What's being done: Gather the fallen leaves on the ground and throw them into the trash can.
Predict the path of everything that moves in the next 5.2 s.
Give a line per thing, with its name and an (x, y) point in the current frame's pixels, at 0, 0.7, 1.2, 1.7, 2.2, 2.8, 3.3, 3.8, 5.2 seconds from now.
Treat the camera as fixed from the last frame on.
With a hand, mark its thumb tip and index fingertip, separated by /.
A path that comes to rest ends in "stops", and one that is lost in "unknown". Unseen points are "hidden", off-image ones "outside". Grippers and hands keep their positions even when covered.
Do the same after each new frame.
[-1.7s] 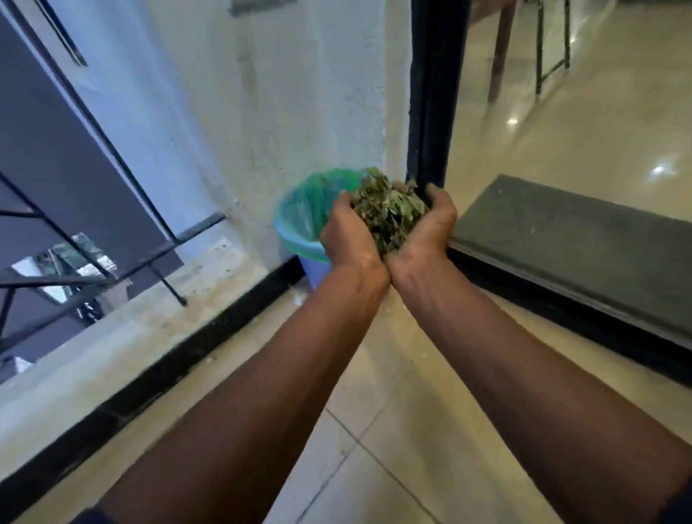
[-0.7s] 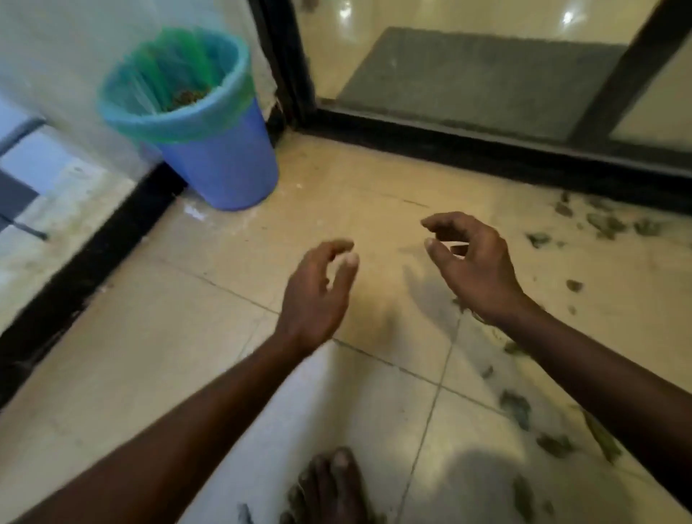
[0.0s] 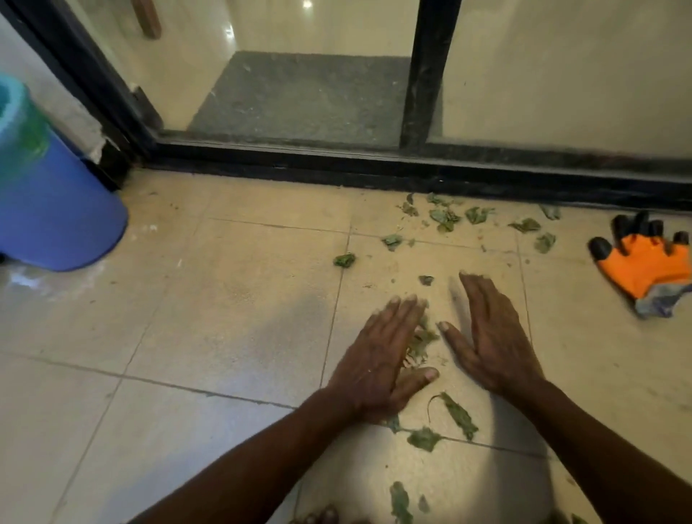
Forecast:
bunch of dry green leaves: (417, 340) (411, 347) (411, 347) (418, 335) (428, 310) (428, 320) (421, 335) (412, 367) (415, 391)
left hand: (432, 366)/(416, 303) (425, 261)/(407, 218) (484, 230)/(447, 203) (466, 278)/(487, 235) (553, 259)/(571, 221) (493, 275)/(508, 229) (412, 333)/(413, 284) (419, 350)/(400, 289) (421, 439)/(416, 348)
right hand: (444, 323)/(464, 276) (479, 293)/(500, 263) (481, 293)/(494, 274) (483, 293)/(492, 276) (545, 290)/(567, 260) (601, 239)/(624, 223) (455, 325)/(462, 285) (443, 412)/(503, 398) (427, 399)/(447, 345)

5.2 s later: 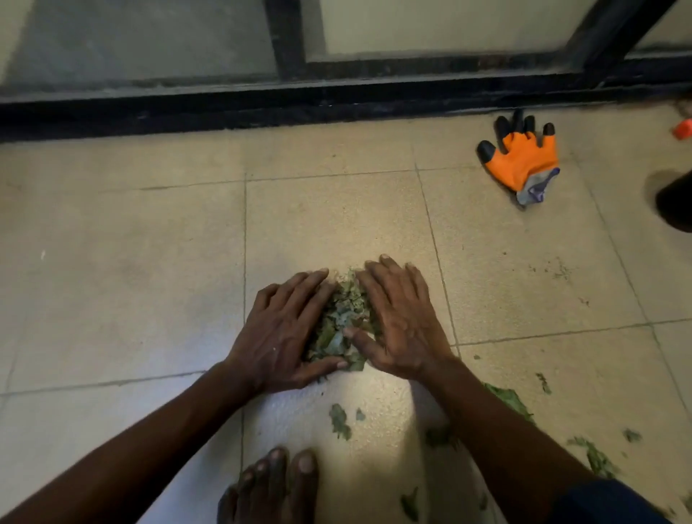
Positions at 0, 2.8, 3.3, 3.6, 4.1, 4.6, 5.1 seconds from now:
bunch of dry green leaves: (342, 321) (48, 266) outside outside outside hidden hidden
left hand: (347, 359)/(331, 279) (25, 250)/(53, 223) outside unknown

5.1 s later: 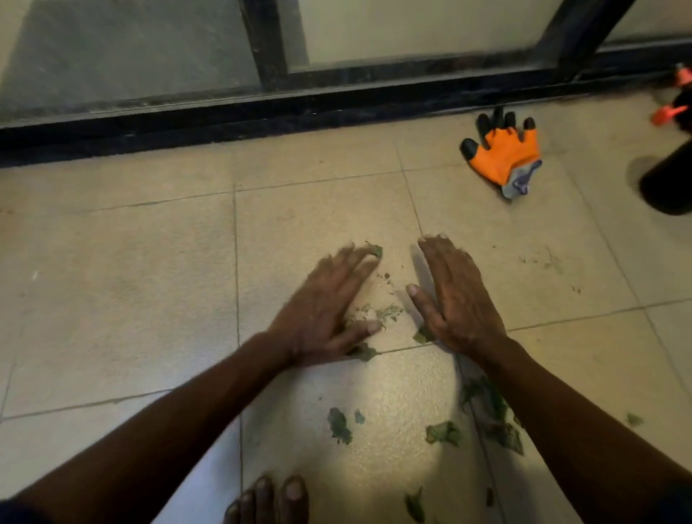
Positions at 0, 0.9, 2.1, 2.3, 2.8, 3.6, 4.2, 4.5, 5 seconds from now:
bunch of dry green leaves: (489, 413) (489, 413) (489, 413) (523, 522) outside outside outside outside outside
left hand: (377, 322)/(373, 258) (316, 306)/(299, 265) (500, 488)/(524, 406) (510, 445)/(527, 365) outside outside/(643, 487) (565, 521)/(581, 436) outside outside
right hand: (413, 285)/(427, 242) (459, 274)/(474, 247) outside outside outside outside outside outside outside

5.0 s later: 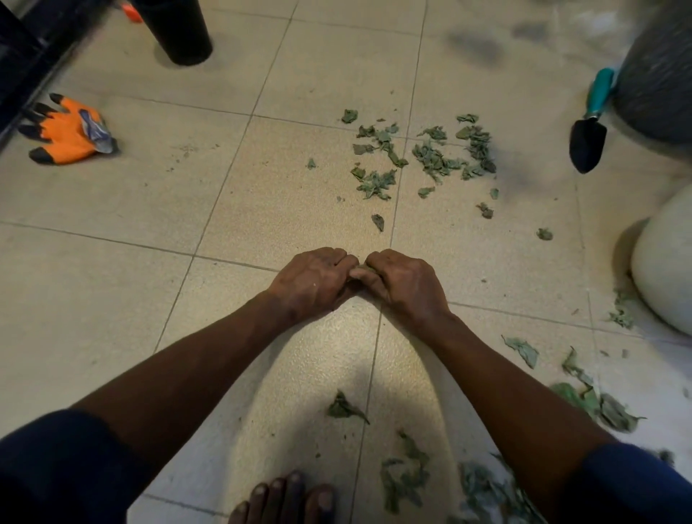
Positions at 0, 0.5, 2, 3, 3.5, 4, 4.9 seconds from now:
bunch of dry green leaves: (357, 283) (325, 245) hidden hidden hidden hidden hidden
left hand: (364, 280)/(348, 268) (323, 212)/(329, 236) unknown
right hand: (357, 264)/(370, 273) (357, 239)/(338, 245) unknown

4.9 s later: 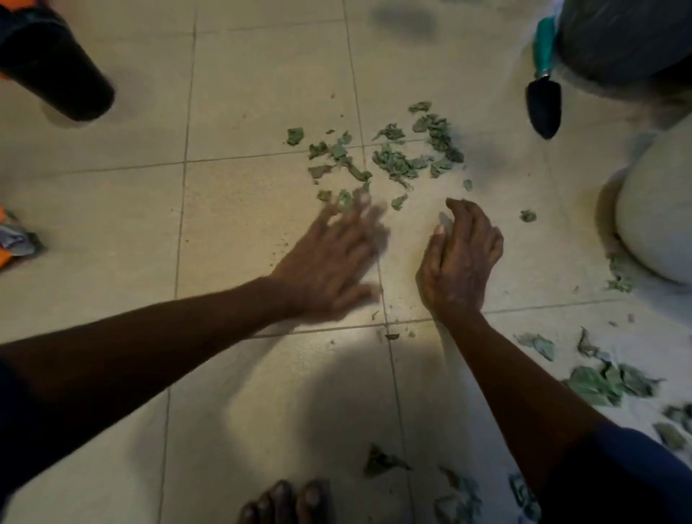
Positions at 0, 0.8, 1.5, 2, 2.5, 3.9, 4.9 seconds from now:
bunch of dry green leaves: (384, 160) (373, 166) (394, 174) (406, 200) (427, 226) (394, 235) (405, 212)
left hand: (386, 284)/(385, 221) (345, 243)/(287, 203) (314, 119)/(273, 91) (410, 154)/(410, 107) (425, 219)/(441, 182) (404, 263)/(401, 189) (404, 191)/(398, 211)
right hand: (444, 227)/(454, 202) (412, 231)/(440, 203) (433, 194)/(475, 167) (444, 195)/(467, 172) (461, 192)/(489, 163) (393, 250)/(398, 201) (413, 189)/(387, 187)

